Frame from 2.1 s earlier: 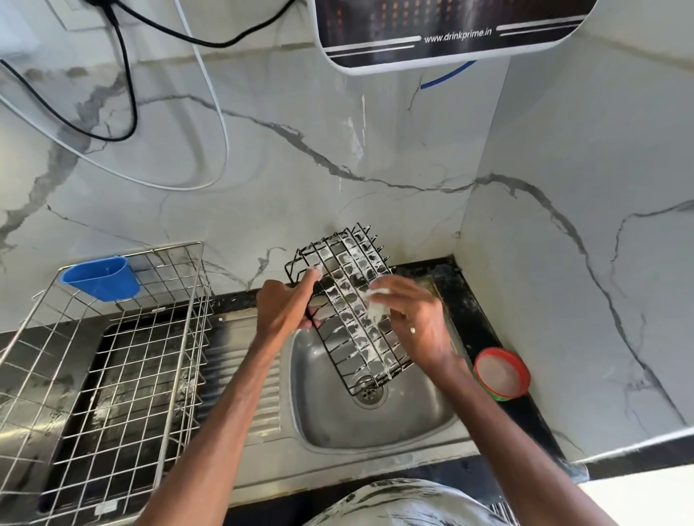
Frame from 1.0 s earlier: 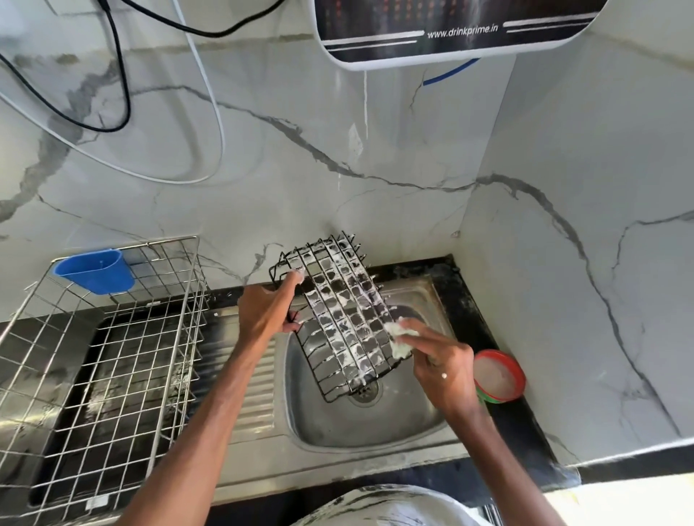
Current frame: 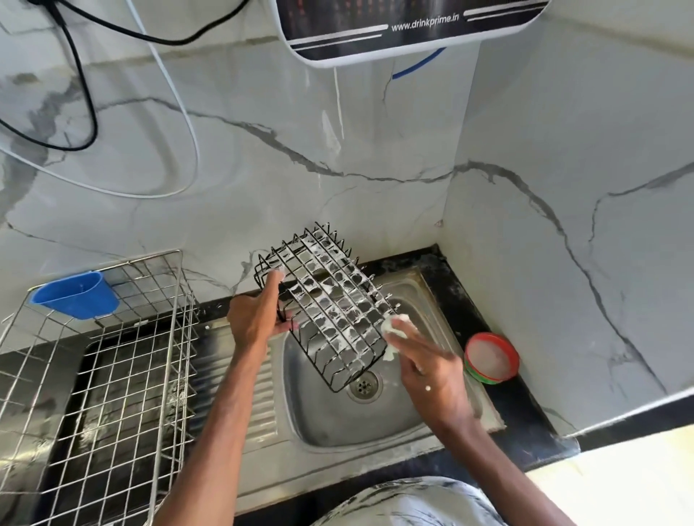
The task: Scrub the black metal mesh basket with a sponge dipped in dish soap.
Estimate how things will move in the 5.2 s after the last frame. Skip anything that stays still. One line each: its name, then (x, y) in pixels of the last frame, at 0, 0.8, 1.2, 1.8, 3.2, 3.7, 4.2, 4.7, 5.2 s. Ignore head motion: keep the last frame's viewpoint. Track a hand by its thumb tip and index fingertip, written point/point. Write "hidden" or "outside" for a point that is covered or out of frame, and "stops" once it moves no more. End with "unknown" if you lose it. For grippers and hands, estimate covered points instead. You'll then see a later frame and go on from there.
black wire mesh basket: (327, 307) (324, 306) (346, 319) (334, 329) (342, 333) (337, 334) (335, 338) (346, 345) (370, 351)
pale green soapy sponge: (393, 334) (384, 337) (392, 298) (392, 292) (315, 317) (385, 301) (371, 280) (336, 305) (327, 328)
left hand: (275, 269)/(278, 284) (273, 269)/(278, 300) (305, 289)/(299, 313) (315, 322)/(285, 299) (346, 334)/(318, 300) (336, 339)/(294, 287) (318, 360)/(297, 311) (320, 332)/(320, 346) (342, 363)/(320, 344)
right hand: (405, 352)/(386, 334) (411, 347)/(387, 335) (405, 305)/(397, 286) (397, 285)/(387, 271) (343, 316)/(312, 307) (411, 310)/(396, 293) (374, 291)/(371, 288) (346, 312)/(340, 306) (340, 332)/(332, 329)

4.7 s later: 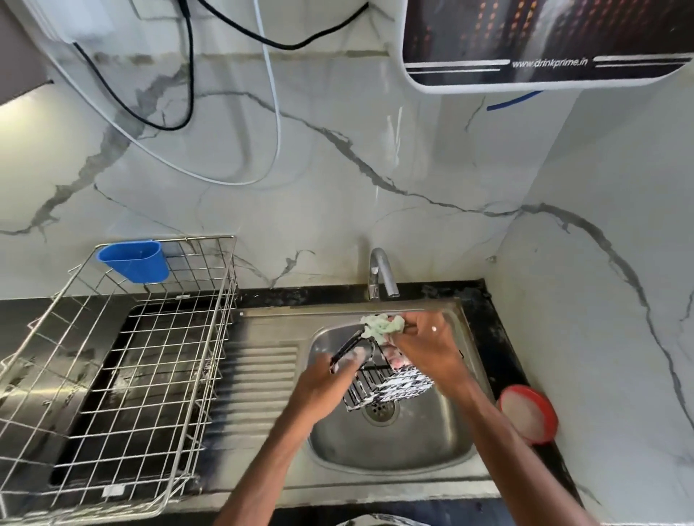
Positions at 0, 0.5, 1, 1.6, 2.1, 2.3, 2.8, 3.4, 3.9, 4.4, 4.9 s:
black wire mesh basket: (385, 371) (406, 381) (413, 376) (395, 367) (405, 364) (409, 365) (403, 358) (414, 363) (413, 364) (415, 371) (419, 371)
pale green soapy sponge: (382, 328) (368, 349) (391, 333) (431, 324) (463, 319) (415, 327) (447, 332) (410, 353) (411, 344) (423, 353) (394, 354)
left hand: (364, 353)/(356, 364) (374, 386)/(353, 360) (366, 389)/(353, 368) (367, 380)/(351, 362) (360, 380)/(350, 359) (367, 380)/(356, 355) (364, 377)/(352, 362) (369, 371)/(360, 352) (372, 374)/(359, 352) (375, 382)/(366, 367) (376, 380)/(365, 365)
right hand: (391, 337)/(385, 329) (380, 355)/(373, 351) (418, 349)/(395, 326) (458, 342)/(434, 321) (490, 342)/(467, 316) (448, 345)/(419, 320) (458, 357)/(431, 329) (409, 367)/(396, 334) (436, 368)/(403, 339) (429, 350)/(410, 335) (400, 358)/(381, 336)

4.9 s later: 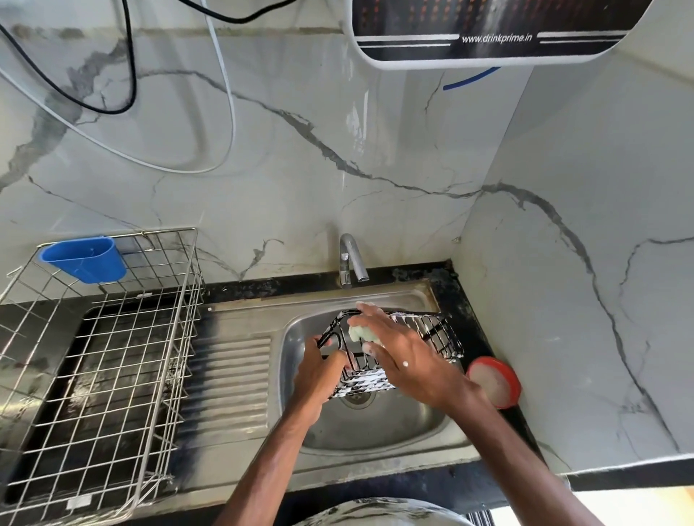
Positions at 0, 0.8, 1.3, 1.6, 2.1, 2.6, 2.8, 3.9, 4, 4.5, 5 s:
black wire mesh basket: (390, 351) (386, 354) (378, 353) (372, 348) (367, 345) (370, 342) (361, 342) (369, 347) (371, 347) (383, 350) (369, 343)
pale green soapy sponge: (364, 335) (373, 344) (386, 332) (345, 342) (420, 319) (344, 331) (397, 321) (433, 314) (429, 317) (334, 310) (429, 319)
left hand: (349, 363)/(338, 350) (347, 366)/(334, 348) (342, 365)/(327, 348) (337, 363)/(322, 350) (329, 361)/(319, 351) (323, 355)/(321, 351) (322, 358)/(317, 347) (321, 359)/(313, 346) (325, 359)/(316, 346) (336, 346)/(331, 339) (328, 352)/(318, 337)
right hand: (370, 339)/(351, 319) (372, 342)/(363, 332) (392, 331)/(382, 323) (365, 348)/(341, 342) (439, 324)/(418, 308) (362, 337)/(339, 327) (418, 318)/(398, 307) (443, 309)/(428, 306) (444, 324)/(426, 314) (351, 316)/(334, 304) (456, 326)/(439, 302)

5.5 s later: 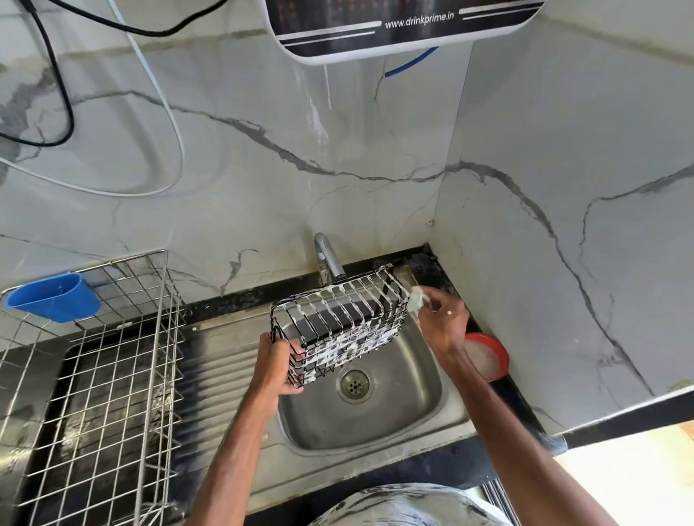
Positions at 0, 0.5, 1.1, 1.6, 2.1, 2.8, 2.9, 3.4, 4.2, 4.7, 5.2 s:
black wire mesh basket: (339, 325) (337, 332) (333, 325) (353, 341) (363, 343) (371, 359) (364, 353) (358, 352) (352, 349) (348, 337) (347, 339)
pale green soapy sponge: (416, 300) (405, 302) (404, 286) (386, 306) (372, 327) (372, 331) (384, 309) (361, 299) (354, 295) (365, 317) (370, 312)
left hand: (293, 351)/(291, 342) (293, 356)/(290, 346) (293, 366)/(287, 335) (298, 397)/(303, 361) (361, 329)/(347, 330) (360, 339)/(335, 328) (357, 332)/(327, 324) (355, 331)/(326, 323) (354, 329)/(324, 312) (339, 323)/(322, 311) (341, 321)/(325, 311)
right hand: (428, 306)/(419, 284) (410, 305)/(398, 292) (413, 289)/(385, 282) (387, 300)/(370, 299) (383, 321)/(365, 311) (377, 325)/(361, 317) (384, 307)/(373, 296) (380, 305)/(359, 286) (383, 305)/(353, 287) (394, 338)/(361, 317) (399, 332)/(367, 309)

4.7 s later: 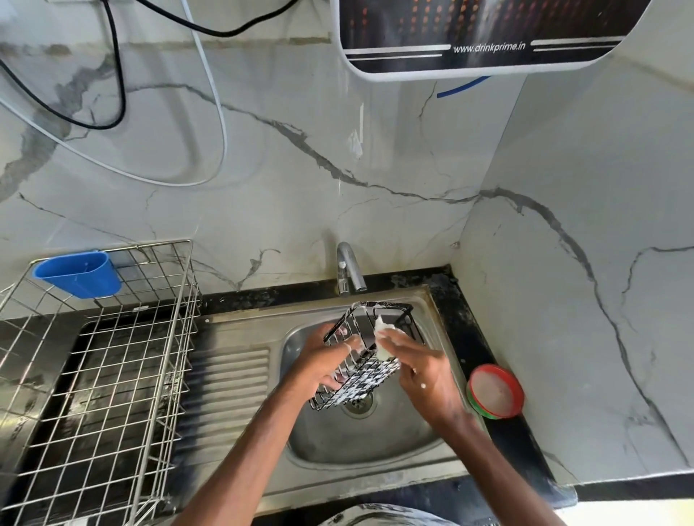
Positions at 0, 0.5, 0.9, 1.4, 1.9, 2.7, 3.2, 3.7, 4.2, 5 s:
black wire mesh basket: (363, 355) (363, 356) (365, 352) (366, 357) (369, 356) (365, 353) (365, 352) (361, 351) (367, 350) (387, 361)
pale green soapy sponge: (385, 337) (390, 332) (384, 329) (371, 314) (378, 317) (405, 306) (419, 335) (416, 331) (420, 323) (371, 349)
left hand: (357, 339)/(339, 324) (360, 338)/(343, 324) (358, 339)/(346, 322) (366, 342)/(347, 323) (362, 338)/(343, 322) (354, 343)/(348, 329) (344, 336)/(339, 330) (339, 337)/(335, 329) (332, 339)/(328, 325) (341, 354)/(333, 351)
right hand: (412, 363)/(381, 337) (417, 357)/(388, 329) (405, 358)/(377, 331) (393, 339)/(369, 309) (400, 342)/(378, 313) (420, 316)/(402, 296) (438, 351)/(418, 323) (434, 348)/(410, 314) (440, 338)/(420, 306) (385, 349)/(368, 345)

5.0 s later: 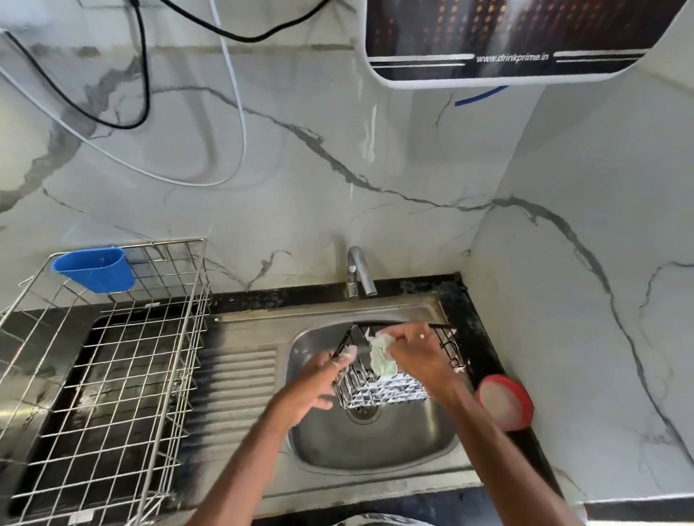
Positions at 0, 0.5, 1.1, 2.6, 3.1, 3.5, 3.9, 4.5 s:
black wire mesh basket: (396, 365) (392, 378) (398, 374) (380, 348) (383, 365) (381, 356) stops
pale green soapy sponge: (381, 354) (394, 344) (356, 344) (365, 351) (434, 338) (397, 344) (426, 329) (451, 315)
left hand: (350, 358)/(341, 354) (357, 370)/(347, 368) (353, 372)/(351, 369) (335, 347)/(340, 351) (340, 360)/(342, 362) (335, 356)/(336, 355) (342, 362)/(342, 363) (344, 369)/(345, 366)
right hand: (394, 354)/(377, 349) (410, 341)/(390, 328) (372, 339)/(353, 330) (383, 372)/(351, 348) (460, 357)/(434, 326) (417, 366)/(383, 343) (440, 362)/(415, 333) (467, 331)/(454, 306)

